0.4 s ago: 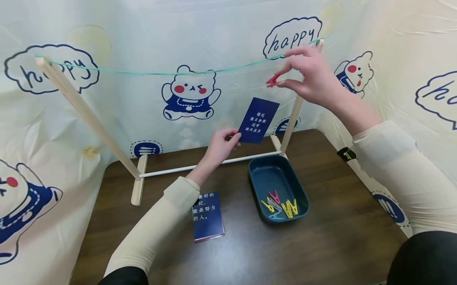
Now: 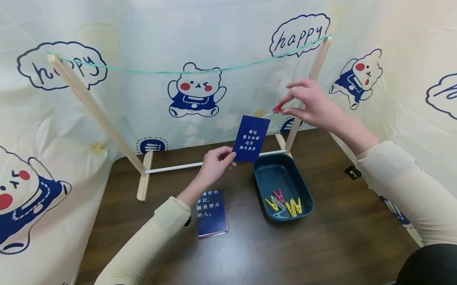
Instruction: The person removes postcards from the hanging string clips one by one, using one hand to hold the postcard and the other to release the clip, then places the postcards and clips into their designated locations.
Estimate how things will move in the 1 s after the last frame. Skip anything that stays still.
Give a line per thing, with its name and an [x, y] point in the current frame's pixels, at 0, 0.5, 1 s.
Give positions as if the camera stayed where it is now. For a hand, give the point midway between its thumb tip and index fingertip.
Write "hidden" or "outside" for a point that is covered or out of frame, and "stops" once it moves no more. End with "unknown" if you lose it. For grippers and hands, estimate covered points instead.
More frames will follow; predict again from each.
blue postcard with small white text: [251, 139] [228, 158] [217, 175]
red clothespin: [278, 108] [274, 139] [273, 166]
left hand: [230, 154] [215, 174] [202, 191]
right hand: [278, 109] [270, 141] [266, 169]

